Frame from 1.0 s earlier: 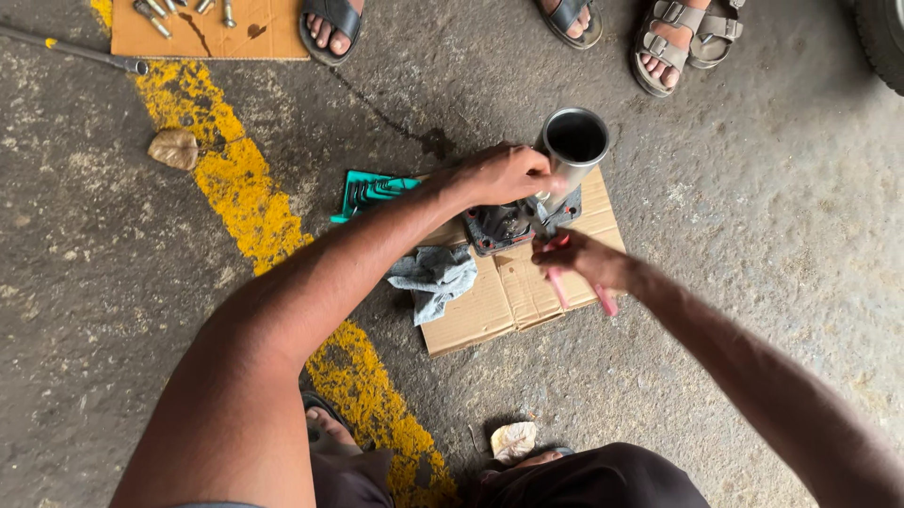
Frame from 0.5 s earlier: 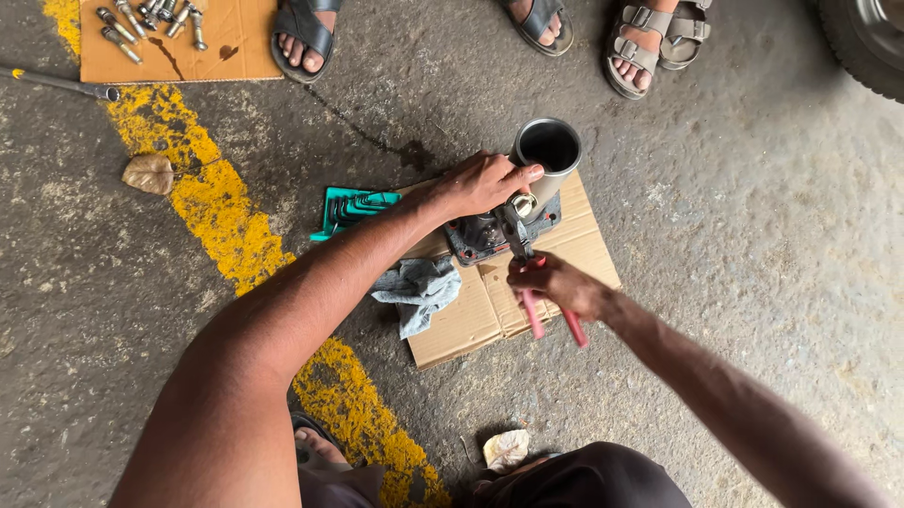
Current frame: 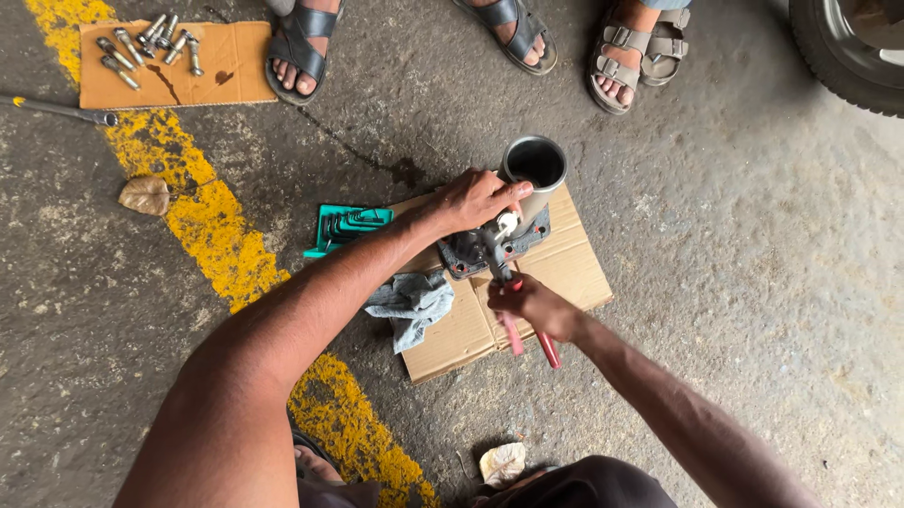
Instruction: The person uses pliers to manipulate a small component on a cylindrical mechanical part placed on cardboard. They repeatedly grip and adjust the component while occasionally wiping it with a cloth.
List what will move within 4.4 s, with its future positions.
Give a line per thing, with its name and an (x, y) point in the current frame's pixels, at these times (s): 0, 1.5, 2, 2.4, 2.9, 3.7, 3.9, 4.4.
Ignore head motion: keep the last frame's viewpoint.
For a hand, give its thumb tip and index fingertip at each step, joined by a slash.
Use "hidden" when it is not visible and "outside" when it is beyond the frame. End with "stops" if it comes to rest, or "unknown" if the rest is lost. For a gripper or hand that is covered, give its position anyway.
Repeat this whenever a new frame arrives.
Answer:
red-handled pliers: (511, 289) (493, 330) (498, 336) (524, 319) (525, 327) stops
left hand: (529, 187)/(514, 212) (521, 210)/(502, 206) (507, 219)/(507, 195) (497, 223)/(509, 198) (500, 221)/(514, 199) (504, 219)/(517, 203) (505, 228)/(516, 211) (505, 231)/(513, 215)
right hand: (486, 293)/(495, 308) (477, 340)/(484, 336) (492, 356)/(487, 349) (526, 332)/(527, 327) (522, 337)/(528, 315) (529, 215)/(524, 212) (529, 217)/(520, 212) (525, 217)/(517, 215)

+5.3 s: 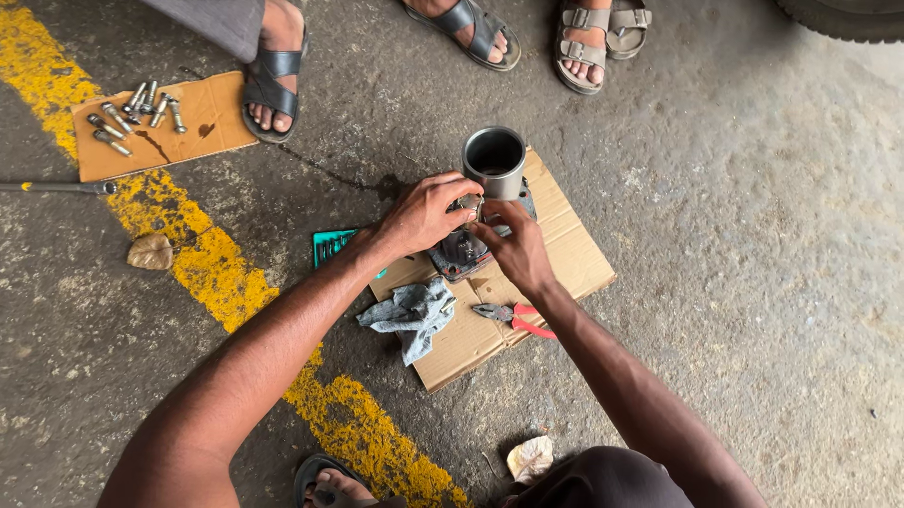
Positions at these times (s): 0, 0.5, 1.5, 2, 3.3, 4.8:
metal cylinder assembly with base plate: (486, 202) (486, 202) (486, 202) (486, 202) (504, 210) (534, 248)
small brass valve cap: (469, 203) (472, 203) (506, 216) (504, 212) (543, 236) (575, 281)
left hand: (475, 214)/(478, 190) (483, 216)/(474, 195) (477, 201)/(475, 204) (475, 200)/(477, 207) (523, 241)/(519, 229) (586, 268)/(600, 231)
right hand: (474, 229)/(482, 209) (473, 237)/(483, 213) (490, 218)/(507, 215) (485, 216)/(507, 209) (553, 232)/(553, 227) (604, 279)/(597, 271)

